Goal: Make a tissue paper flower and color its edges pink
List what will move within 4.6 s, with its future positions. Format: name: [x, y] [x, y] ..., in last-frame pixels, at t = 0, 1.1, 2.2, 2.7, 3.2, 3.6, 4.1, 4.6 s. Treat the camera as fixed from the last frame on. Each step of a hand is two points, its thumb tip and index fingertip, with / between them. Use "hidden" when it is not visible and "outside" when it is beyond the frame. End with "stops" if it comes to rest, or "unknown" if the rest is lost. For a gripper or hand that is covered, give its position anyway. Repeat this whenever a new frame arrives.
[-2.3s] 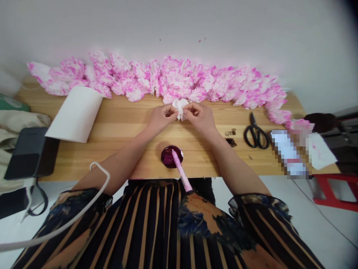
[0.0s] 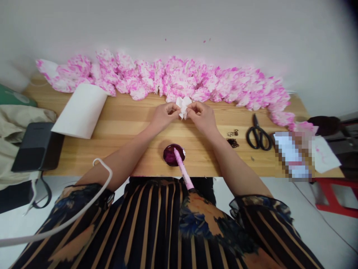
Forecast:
white tissue paper flower: [183, 106] [182, 107] [183, 107] [182, 108] [183, 109] [182, 111] [181, 112] [181, 116]

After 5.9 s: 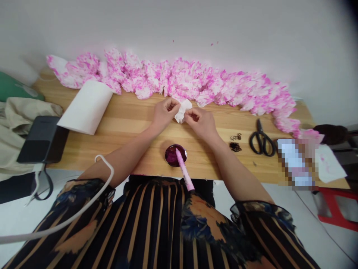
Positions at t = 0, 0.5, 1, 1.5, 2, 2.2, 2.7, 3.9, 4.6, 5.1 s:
white tissue paper flower: [183, 111] [186, 110] [186, 108] [187, 107] [187, 107] [186, 108] [186, 107] [187, 109] [186, 104] [188, 104]
left hand: [178, 105]/[178, 108] [181, 100]/[181, 99] [180, 113]/[183, 100] [178, 112]/[182, 112] [181, 112]/[181, 114] [181, 111]/[180, 113] [181, 109]/[180, 113] [184, 111]/[182, 109] [179, 105]/[175, 100] [179, 105]/[176, 102]
right hand: [185, 116]/[185, 118] [192, 110]/[191, 113] [192, 108]/[191, 113] [190, 112]/[189, 115] [189, 113]/[188, 115] [190, 112]/[189, 114] [187, 114]/[187, 117] [189, 113]/[188, 115] [200, 138]/[194, 147] [207, 167]/[208, 171]

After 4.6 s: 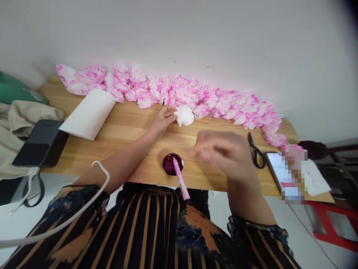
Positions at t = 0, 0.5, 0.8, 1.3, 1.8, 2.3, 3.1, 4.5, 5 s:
left hand: [178, 116]/[174, 111] [178, 116]/[175, 113] [178, 116]/[176, 115] [178, 118]/[179, 117] [179, 120]/[181, 120] [183, 121]/[181, 122] stops
right hand: [197, 149]/[191, 157] [202, 176]/[203, 179] [194, 111]/[192, 121] [186, 123]/[186, 124] [187, 123]/[185, 119] [187, 123]/[185, 124] stops

